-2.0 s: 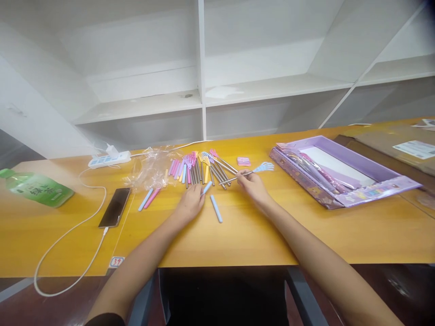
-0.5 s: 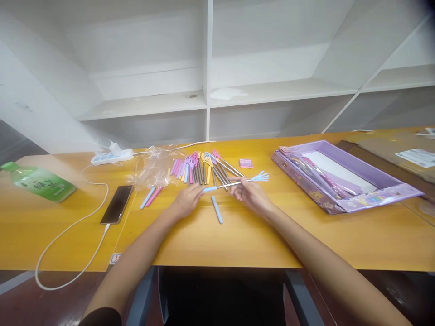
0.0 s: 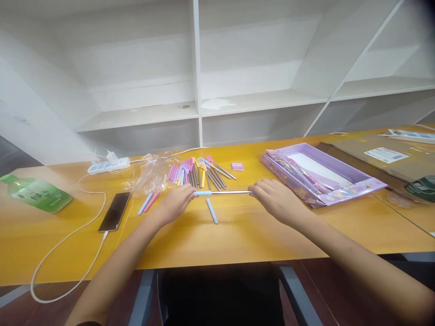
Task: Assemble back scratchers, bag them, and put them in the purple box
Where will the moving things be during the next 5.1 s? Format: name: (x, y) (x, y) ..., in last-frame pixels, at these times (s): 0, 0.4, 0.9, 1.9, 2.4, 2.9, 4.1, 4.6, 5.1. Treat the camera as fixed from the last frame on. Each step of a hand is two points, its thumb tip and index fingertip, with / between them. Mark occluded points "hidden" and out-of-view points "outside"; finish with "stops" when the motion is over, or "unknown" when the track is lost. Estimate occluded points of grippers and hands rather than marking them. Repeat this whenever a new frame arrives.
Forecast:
blue hand-shaped telescopic back scratcher: (239, 192) (230, 190) (221, 196) (215, 184) (219, 192) (220, 185) (214, 186) (222, 190) (227, 180)
left hand: (195, 194)/(194, 199) (198, 195)/(198, 196) (200, 200)/(200, 199) (153, 190)/(154, 193) (140, 202)/(139, 204) (175, 194)/(169, 195) (187, 190)/(185, 194) unknown
right hand: (251, 195)/(249, 194) (238, 191)/(239, 195) (229, 197)/(227, 201) (270, 180)/(275, 190) (302, 190)/(297, 185) (273, 180)/(271, 184) (256, 189)/(253, 189) (304, 192)/(301, 192) unknown

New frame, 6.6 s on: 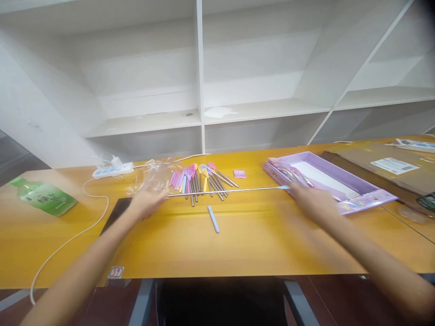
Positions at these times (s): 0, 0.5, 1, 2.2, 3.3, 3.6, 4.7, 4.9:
blue hand-shaped telescopic back scratcher: (223, 191) (224, 194) (224, 195) (212, 197) (227, 199) (225, 198) (229, 205) (227, 207)
light blue handle grip: hidden hidden hidden hidden (226, 214) (222, 214) (230, 223) (230, 227)
clear plastic bag: hidden hidden hidden hidden (165, 182) (162, 184) (210, 206) (210, 212)
right hand: (292, 197)/(287, 196) (316, 200)/(307, 197) (304, 196)/(304, 196) (218, 197)/(217, 188) (227, 188)/(224, 193) (226, 188)/(222, 194) (214, 211)/(213, 201) (214, 217)/(211, 207)

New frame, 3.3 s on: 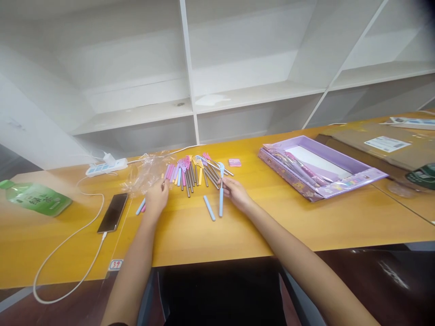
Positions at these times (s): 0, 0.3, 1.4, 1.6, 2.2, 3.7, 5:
blue hand-shaped telescopic back scratcher: (222, 189) (220, 188) (223, 194) (222, 197) (220, 199) (220, 199) (225, 196)
light blue handle grip: (221, 204) (218, 204) (225, 212) (225, 215) (224, 216) (226, 217) hidden
clear plastic bag: (159, 177) (156, 178) (205, 197) (205, 203) (206, 204) (197, 198) (188, 192)
left hand: (166, 182)/(169, 186) (165, 179)/(168, 181) (198, 194)/(197, 188) (197, 198)/(204, 186) (195, 199)/(200, 180) (206, 209)/(200, 187) (199, 200)/(191, 184)
right hand: (221, 178)/(219, 184) (220, 179)/(217, 185) (209, 201)/(208, 192) (208, 207)/(206, 197) (209, 212)/(201, 186) (208, 202)/(209, 203) (221, 193)/(220, 205)

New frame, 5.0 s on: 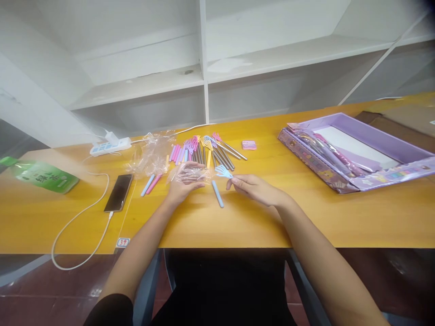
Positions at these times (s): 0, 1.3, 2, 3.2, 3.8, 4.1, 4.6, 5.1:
blue hand-shaped telescopic back scratcher: (237, 182) (224, 194) (202, 181) (195, 180) (193, 178) (199, 176) (203, 175) (204, 171)
light blue handle grip: hidden (243, 205) (216, 187) (208, 188) (205, 190) (206, 190) (209, 187) (211, 186)
clear plastic bag: (193, 176) (194, 175) (185, 174) (191, 176) (191, 175) (198, 173) (202, 171) (203, 168)
left hand: (206, 185)/(197, 167) (212, 181)/(211, 178) (205, 177)/(202, 173) (208, 178)/(206, 177) (211, 181)/(210, 181) (215, 184)/(214, 184) (217, 191)/(219, 187) (224, 200)/(226, 192)
right hand: (231, 179)/(230, 191) (216, 192)/(226, 204) (216, 189)/(220, 200) (214, 194)/(221, 191) (217, 199)/(219, 193) (215, 201)/(212, 200) (216, 198)/(212, 197) (219, 199)/(214, 195)

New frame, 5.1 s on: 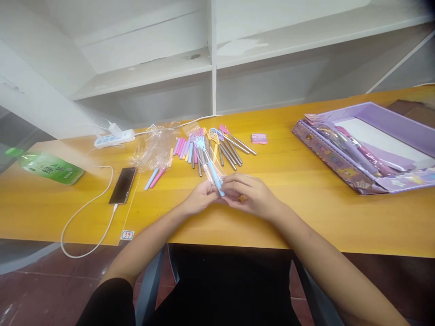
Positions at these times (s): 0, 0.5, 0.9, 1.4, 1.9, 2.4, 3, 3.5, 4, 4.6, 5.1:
blue hand-shaped telescopic back scratcher: (210, 166) (212, 167) (215, 165) (214, 166) (214, 165) (216, 165) (215, 162) (211, 161) (214, 161) stops
light blue handle grip: (217, 182) (218, 177) (217, 175) (217, 177) (217, 177) (219, 177) (218, 176) (214, 174) (217, 174) stops
clear plastic bag: (209, 163) (210, 165) (214, 164) (214, 164) (213, 162) (215, 161) (214, 158) (209, 157) (213, 159) stops
left hand: (231, 197)/(233, 189) (234, 201)/(238, 194) (219, 179)/(232, 186) (218, 177)/(224, 179) (223, 182)/(223, 180) (224, 185)/(227, 180) (229, 193)/(228, 183) (224, 184)/(223, 178) (226, 187)/(225, 177) (222, 182)/(223, 178) (221, 181)/(223, 180)
right hand: (225, 196)/(220, 192) (228, 189)/(226, 187) (228, 185)/(230, 184) (224, 201)/(222, 202) (223, 187)/(223, 185) (223, 186)/(225, 179) (222, 186)/(228, 177) (233, 173)/(230, 174) (224, 179)/(227, 184) stops

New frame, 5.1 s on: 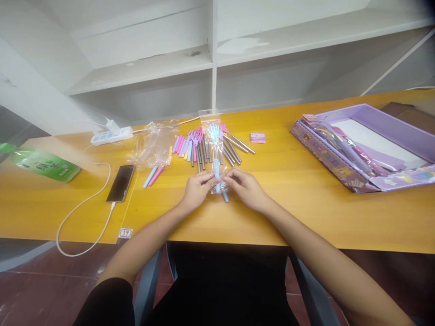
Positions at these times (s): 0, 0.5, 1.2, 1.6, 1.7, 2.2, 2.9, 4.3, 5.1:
blue hand-shaped telescopic back scratcher: (216, 158) (220, 161) (207, 189) (204, 200) (204, 205) (212, 218) (210, 224) (212, 218) (213, 220)
light blue handle grip: (217, 173) (222, 179) (213, 204) (206, 219) (202, 225) (207, 237) (203, 243) (209, 239) (210, 240)
clear plastic bag: (215, 156) (220, 158) (207, 188) (204, 195) (205, 202) (211, 218) (209, 225) (212, 219) (213, 219)
left hand: (220, 179)/(222, 179) (221, 180)/(221, 182) (197, 162)/(199, 162) (198, 162)/(203, 164) (205, 167)/(210, 169) (220, 181)/(221, 180) (221, 184)/(220, 192) (219, 182)/(219, 161) (218, 182)/(220, 162)
right hand: (224, 177)/(227, 184) (223, 182)/(228, 183) (217, 210)/(222, 207) (219, 187)/(220, 183) (226, 179)/(222, 172) (224, 180)/(219, 180) (224, 183)/(224, 184) (255, 135)/(260, 133) (263, 129)/(267, 132)

